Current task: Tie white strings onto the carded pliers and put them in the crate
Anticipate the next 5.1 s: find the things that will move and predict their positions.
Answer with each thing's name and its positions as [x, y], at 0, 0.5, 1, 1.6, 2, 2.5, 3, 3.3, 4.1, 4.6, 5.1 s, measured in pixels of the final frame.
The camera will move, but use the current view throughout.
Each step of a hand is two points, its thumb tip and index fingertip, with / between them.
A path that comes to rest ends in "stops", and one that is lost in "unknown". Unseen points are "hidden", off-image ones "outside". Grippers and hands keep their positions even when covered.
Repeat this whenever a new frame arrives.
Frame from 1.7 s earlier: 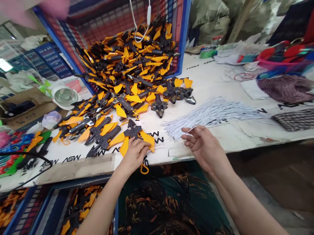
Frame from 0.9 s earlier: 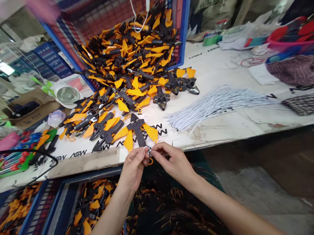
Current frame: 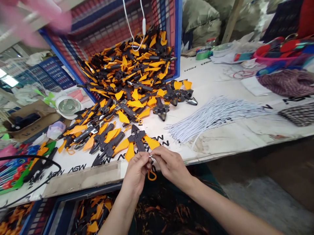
black and orange winged plastic tool: [139, 142] [139, 142] [139, 142] [139, 142] [139, 142] [139, 142] [140, 142] [113, 161] hidden hidden hidden
black and orange winged plastic tool: [112, 145] [112, 145] [112, 145] [112, 145] [112, 145] [112, 145] [112, 145] [112, 145] [113, 146] [136, 156] [144, 142]
white string: [150, 157] [153, 158] [154, 163] [150, 165] [148, 167] [151, 173] [178, 162] [142, 196] hidden hidden hidden
left hand: [150, 153]/[149, 158] [151, 158]/[153, 159] [151, 162]/[152, 164] [146, 166]/[148, 168] [146, 169]/[147, 163] [145, 173]/[148, 175] [149, 153]/[139, 143] [116, 183]/[107, 173] [109, 151]/[96, 148] [128, 159]/[122, 138] [140, 140]/[151, 141]
right hand: [154, 155]/[150, 159] [154, 158]/[156, 159] [155, 162]/[157, 165] [149, 166]/[153, 171] [148, 166]/[152, 171] [157, 173]/[159, 177] [197, 144]/[194, 145] [195, 142]/[194, 144] [199, 147]/[196, 147] [202, 148]/[194, 148] [206, 158]/[194, 148]

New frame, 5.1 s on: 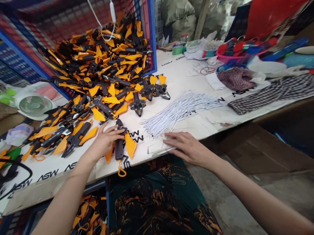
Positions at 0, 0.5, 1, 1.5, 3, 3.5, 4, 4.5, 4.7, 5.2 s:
white string: hidden [161, 153] [130, 169] [127, 166] [126, 167] [125, 166] [124, 166] [126, 165] [124, 165] [107, 172]
left hand: [114, 139]/[126, 138] [118, 164]/[117, 159] [127, 170]/[123, 168] [125, 170]/[125, 168] [125, 171]/[126, 169] [123, 169]/[125, 166] [123, 170]/[125, 168] [123, 169]/[126, 168] [122, 167]/[124, 165] [95, 173]/[97, 180]
right hand: [172, 150]/[163, 142] [169, 153]/[165, 153] [136, 165]/[132, 166] [131, 163]/[130, 164] [127, 164]/[129, 167] [126, 163]/[127, 165] [127, 164]/[127, 166] [130, 162]/[129, 163] [130, 161]/[130, 162] [128, 163]/[124, 161]

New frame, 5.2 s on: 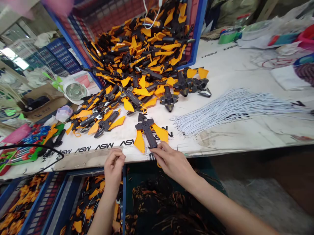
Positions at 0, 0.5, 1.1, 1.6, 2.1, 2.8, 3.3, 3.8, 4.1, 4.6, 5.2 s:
white string: [135, 157] [130, 157] [141, 154] [142, 152] [141, 154] [138, 151] [118, 158] [125, 161] [134, 157] [140, 158] [138, 163]
left hand: [125, 155]/[126, 161] [126, 158]/[128, 159] [138, 155]/[138, 153] [139, 155]/[139, 153] [139, 155]/[139, 153] [138, 153]/[139, 152] [111, 160]/[112, 164] [123, 160]/[127, 165] [134, 159]/[136, 158] [137, 160]/[139, 160] [137, 162]/[137, 165]
right hand: [156, 154]/[151, 150] [136, 154]/[132, 156] [144, 150]/[147, 151] [145, 147]/[147, 149] [146, 146]/[149, 148] [140, 150]/[139, 150] [142, 152]/[138, 149] [128, 162]/[127, 162] [136, 159]/[134, 159] [139, 156]/[141, 161] [138, 163]/[141, 167]

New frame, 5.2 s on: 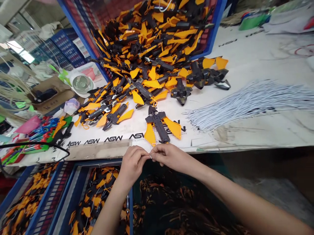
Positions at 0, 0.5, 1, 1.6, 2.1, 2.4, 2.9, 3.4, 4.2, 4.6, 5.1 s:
white string: [150, 155] [150, 155] [154, 155] [149, 157] [143, 160] [144, 155] [181, 152] [188, 138] [163, 156] [166, 159] [162, 158]
left hand: [149, 155]/[149, 158] [148, 155]/[150, 159] [151, 157]/[154, 158] [144, 157]/[145, 157] [138, 158]/[139, 159] [135, 160]/[132, 156] [175, 147]/[173, 137] [167, 143]/[169, 139] [159, 132]/[161, 135] [164, 132]/[165, 135] [166, 131]/[167, 134]
right hand: [150, 155]/[152, 160] [154, 156]/[153, 159] [154, 154]/[157, 160] [151, 155]/[154, 160] [149, 157]/[152, 163] [166, 153]/[160, 149] [191, 143]/[188, 146] [212, 134]/[207, 133] [184, 161]/[174, 155] [185, 159]/[175, 154] [188, 153]/[178, 151]

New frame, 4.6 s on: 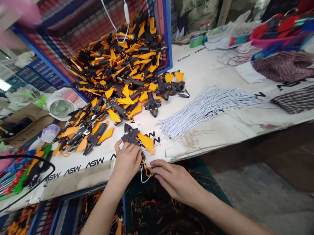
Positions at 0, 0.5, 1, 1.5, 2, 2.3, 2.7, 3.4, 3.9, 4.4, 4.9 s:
white string: [143, 179] [140, 179] [143, 179] [170, 143] [148, 163] [147, 170] [145, 171] [149, 172] [151, 179] [147, 171] [144, 169]
left hand: [139, 150]/[141, 153] [141, 149]/[143, 150] [149, 149]/[150, 152] [145, 153]/[150, 151] [142, 166]/[144, 161] [138, 172]/[146, 178] [141, 175]/[143, 174] [144, 175]/[145, 180] [149, 181]/[148, 184] [142, 175]/[145, 179] [139, 177]/[142, 176]
right hand: [160, 175]/[151, 172] [161, 168]/[153, 168] [158, 150]/[156, 150] [186, 128]/[187, 133] [149, 165]/[147, 166] [148, 174]/[147, 173] [145, 176]/[144, 178] [147, 176]/[149, 179] [146, 187]/[152, 188] [147, 177]/[150, 178] [140, 176]/[145, 178]

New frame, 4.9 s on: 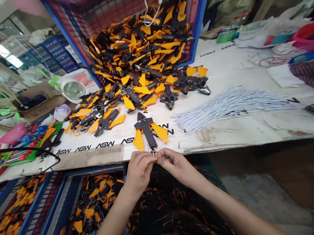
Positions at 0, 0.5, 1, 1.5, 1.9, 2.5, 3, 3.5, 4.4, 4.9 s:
black and orange winged plastic tool: [147, 131] [147, 131] [147, 131] [148, 129] [124, 146] hidden hidden hidden hidden hidden
black and orange winged plastic tool: [107, 121] [107, 121] [107, 121] [107, 121] [107, 121] [107, 121] [113, 130] [146, 139] [152, 131] [153, 132]
white string: [156, 155] [156, 159] [160, 161] [189, 164] [145, 174] hidden hidden hidden hidden hidden
white string: hidden hidden hidden hidden hidden [219, 119] [223, 115] [185, 146] [165, 154] [161, 155]
left hand: [153, 159]/[157, 159] [151, 158]/[154, 160] [154, 159]/[158, 161] [153, 135]/[147, 131] [124, 160]/[118, 149] [91, 170]/[88, 165] [115, 133]/[114, 130] [140, 139]/[150, 141] [161, 155]/[157, 156] [163, 159]/[160, 157]
right hand: [155, 158]/[159, 162] [159, 158]/[162, 164] [165, 160]/[169, 165] [198, 136]/[193, 136] [199, 137]/[197, 139] [198, 138]/[203, 142] [207, 134]/[208, 139] [188, 146]/[185, 147] [171, 153]/[167, 155] [167, 155]/[164, 158]

